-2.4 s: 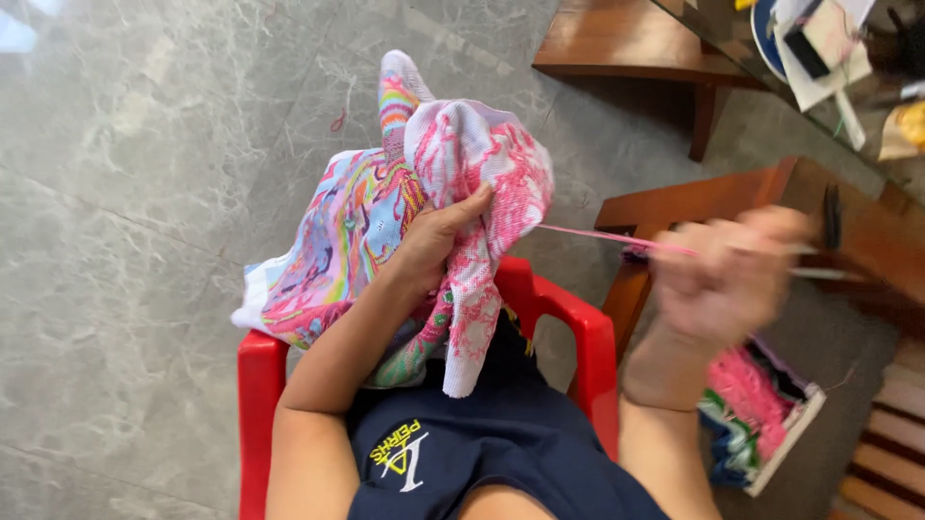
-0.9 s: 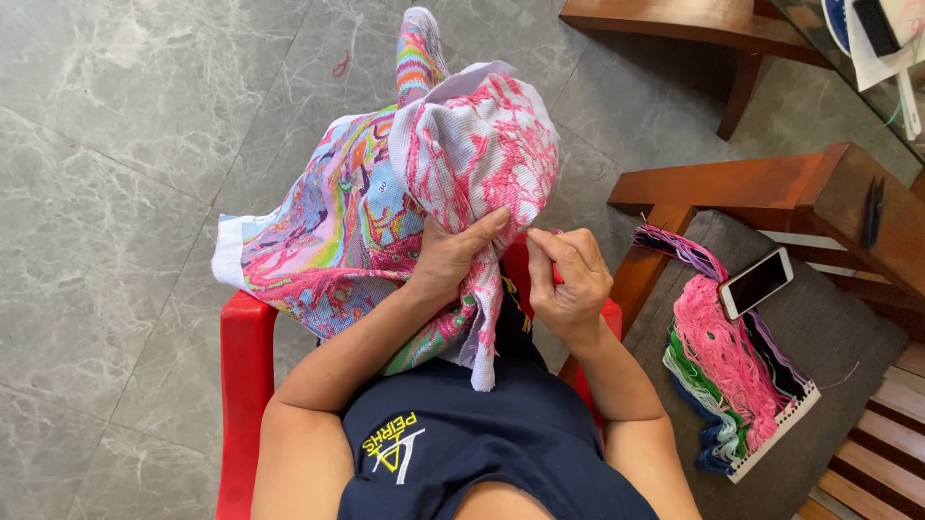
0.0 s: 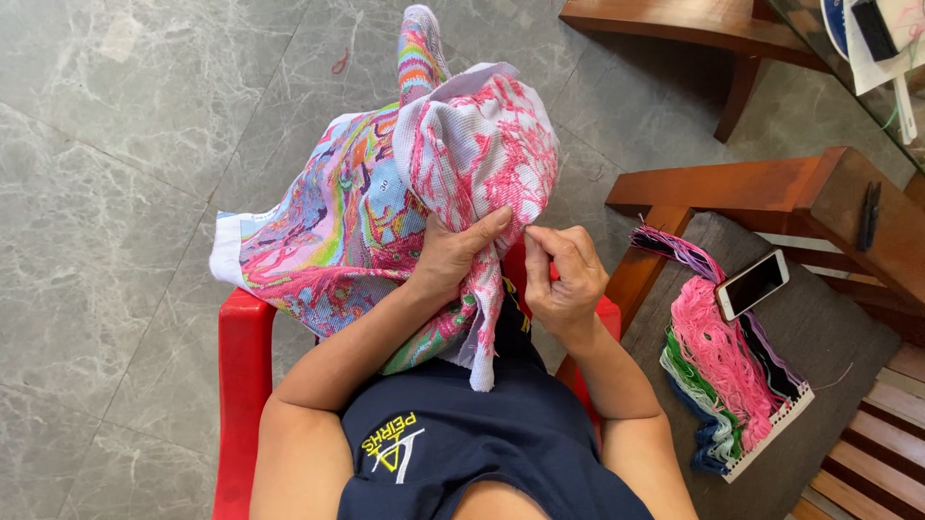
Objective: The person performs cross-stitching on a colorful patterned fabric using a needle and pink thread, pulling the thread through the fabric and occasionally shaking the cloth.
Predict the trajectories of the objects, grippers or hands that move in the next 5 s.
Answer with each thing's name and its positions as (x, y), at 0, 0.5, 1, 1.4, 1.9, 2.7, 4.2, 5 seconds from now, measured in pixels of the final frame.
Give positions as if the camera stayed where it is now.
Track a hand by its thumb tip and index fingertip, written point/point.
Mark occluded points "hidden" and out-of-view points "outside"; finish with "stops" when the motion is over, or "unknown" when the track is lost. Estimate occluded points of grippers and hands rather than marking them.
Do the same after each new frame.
left hand: (506, 214)/(498, 191) (508, 217)/(499, 198) (510, 214)/(503, 197) (509, 217)/(502, 198) (517, 228)/(508, 199) (522, 236)/(511, 206) (520, 234)/(511, 211) (519, 244)/(511, 205)

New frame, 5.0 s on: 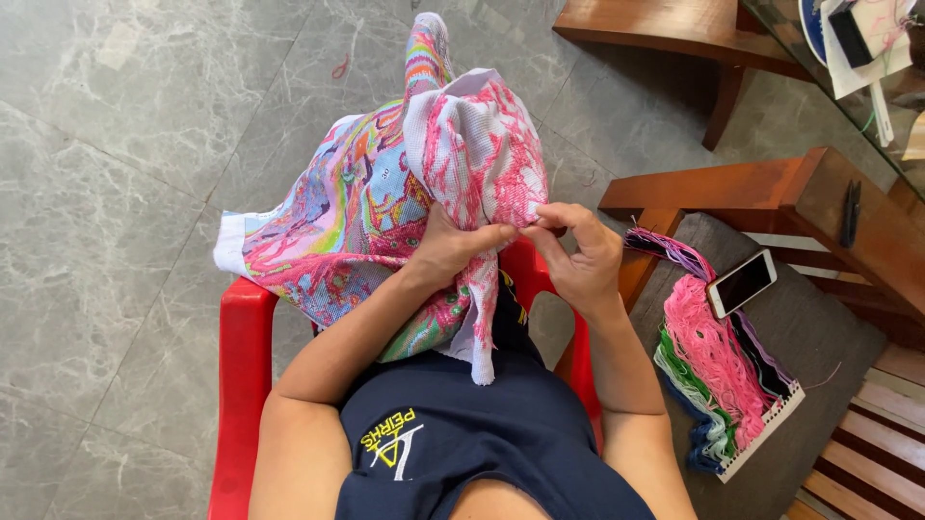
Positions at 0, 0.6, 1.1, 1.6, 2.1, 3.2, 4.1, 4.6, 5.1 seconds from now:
colorful cross-stitch fabric: (397, 209) (399, 207) (401, 206) (393, 206) (394, 204) (377, 189) stops
needle with pink thread: (532, 220) (510, 210) (501, 207) (490, 217) (510, 134) (503, 162) (514, 79) (566, 81) (572, 87)
black thread snips: (850, 212) (850, 212) (850, 212) (850, 212) (850, 212) (850, 212) (834, 197) (728, 200) (527, 205)
left hand: (518, 234)/(509, 197) (517, 236)/(513, 204) (512, 240)/(504, 206) (505, 242)/(497, 209) (500, 235)/(494, 209) (499, 185)/(507, 146) (513, 69)/(495, 94) (558, 67)/(551, 86) (561, 79)/(557, 98)
right hand: (523, 224)/(535, 208) (515, 209)/(519, 211) (507, 205)/(507, 206) (489, 216)/(498, 203) (510, 118)/(514, 127) (505, 165)/(506, 149) (829, 202)/(837, 205) (648, 169)/(630, 155) (514, 194)/(510, 194)

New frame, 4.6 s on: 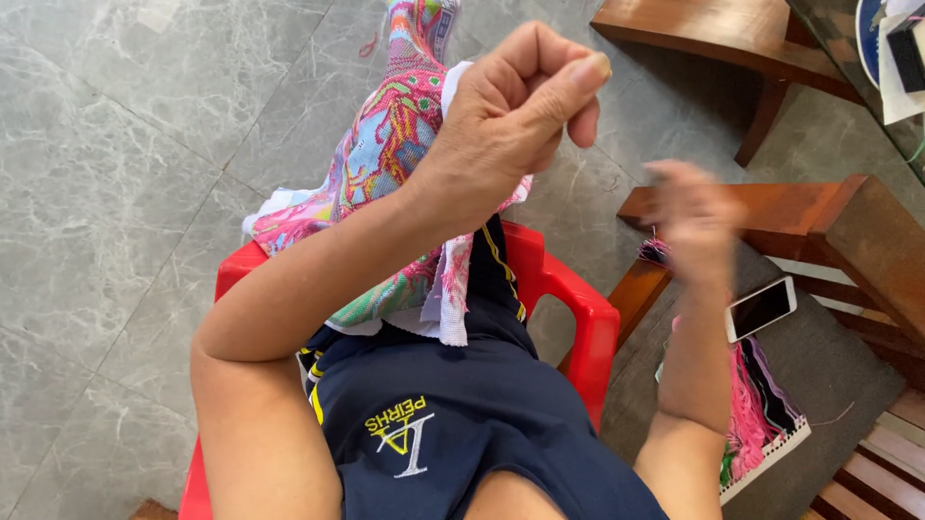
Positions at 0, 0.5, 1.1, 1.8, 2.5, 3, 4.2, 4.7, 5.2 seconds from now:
needle with pink thread: (600, 79) (606, 87) (520, 189) (535, 220) (536, 185) (568, 155) (549, 218) (590, 207) (586, 190)
black thread snips: (748, 224) (548, 208) (901, 261) (893, 263) stops
left hand: (593, 64)/(584, 85) (595, 76)/(588, 97) (514, 183)/(509, 197) (545, 240)/(541, 150) (488, 252)/(494, 268) (488, 223)/(498, 232) (498, 163)/(500, 164) (517, 218)/(484, 226) (532, 239)/(510, 246)
right hand: (677, 184)/(661, 167) (534, 195)/(531, 194) (899, 252)/(914, 254) (543, 230)/(545, 214) (633, 87)/(627, 88) (685, 74)/(671, 83) (617, 236)/(616, 236) (740, 180)/(726, 180) (693, 129)/(684, 128)

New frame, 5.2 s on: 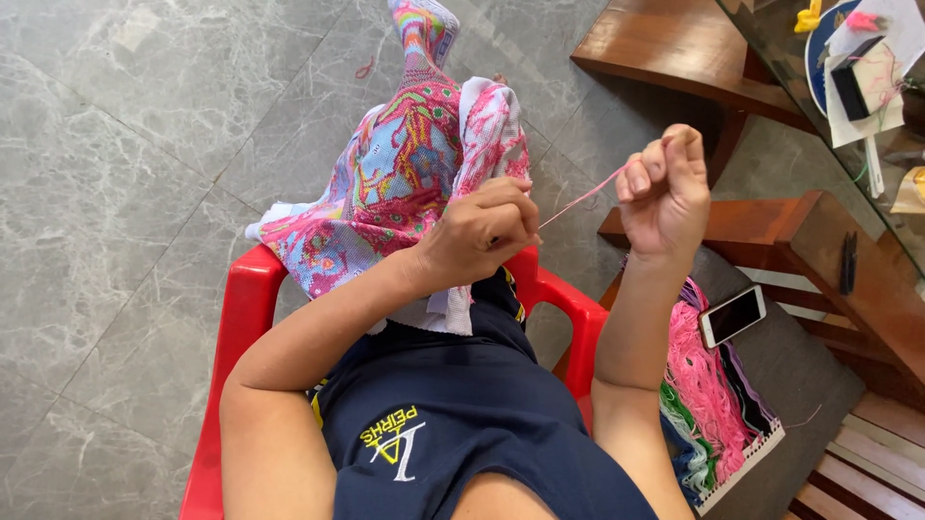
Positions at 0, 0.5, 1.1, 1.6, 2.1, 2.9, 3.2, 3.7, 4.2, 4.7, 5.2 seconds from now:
colorful cross-stitch fabric: (405, 181) (405, 181) (405, 181) (405, 181) (405, 181) (405, 181) (405, 181) (405, 181) (418, 187) (414, 186) (451, 178)
needle with pink thread: (590, 194) (598, 208) (612, 199) (631, 208) (612, 209) (581, 215) (629, 234) (605, 244) hidden hidden hidden
left hand: (544, 237)/(523, 244) (537, 252)/(514, 255) (513, 239)/(488, 236) (506, 247)/(500, 235) (603, 232)/(609, 203) (559, 236)/(583, 204) outside/(731, 490) outside (540, 430)/(592, 336) (388, 298)/(409, 258) (290, 173)/(301, 179)
right hand: (681, 142)/(673, 141) (712, 144)/(707, 145) (759, 151)/(753, 149) (796, 162)/(784, 166) (659, 195)/(664, 195) (660, 194)/(661, 192) (730, 222)/(725, 222) (709, 217)/(699, 220) (529, 170)/(515, 108) (537, 173)/(521, 141) (501, 308)/(514, 314)

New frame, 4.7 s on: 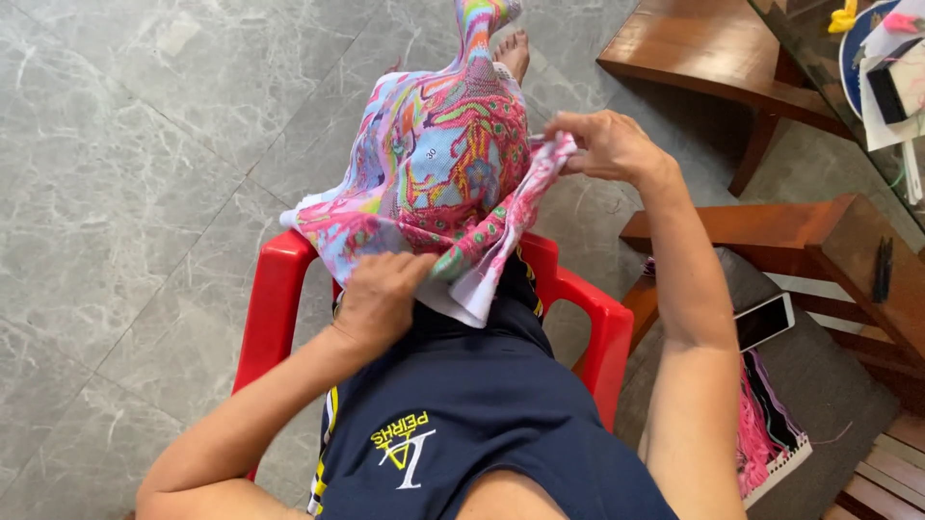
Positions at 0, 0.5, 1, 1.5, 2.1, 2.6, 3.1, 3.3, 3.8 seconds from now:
colorful cross-stitch fabric: (441, 181) (477, 172) (432, 167) (404, 164) (419, 176) (478, 195) (498, 198) (504, 193) (504, 207)
left hand: (412, 288)/(434, 249) (325, 161)/(334, 167) (400, 231)/(389, 207) (343, 191)/(326, 174) (330, 178)/(343, 164) (428, 229)/(437, 212) (468, 250)/(475, 233) (484, 222)/(490, 213) (483, 193)/(494, 178)
right hand: (564, 169)/(548, 138) (523, 302)/(537, 308) (402, 309)/(416, 294) (508, 309)/(501, 270) (537, 311)/(526, 308) (646, 304)/(630, 295) (683, 304)/(673, 295) (677, 306)/(666, 297) (672, 313)/(660, 304)

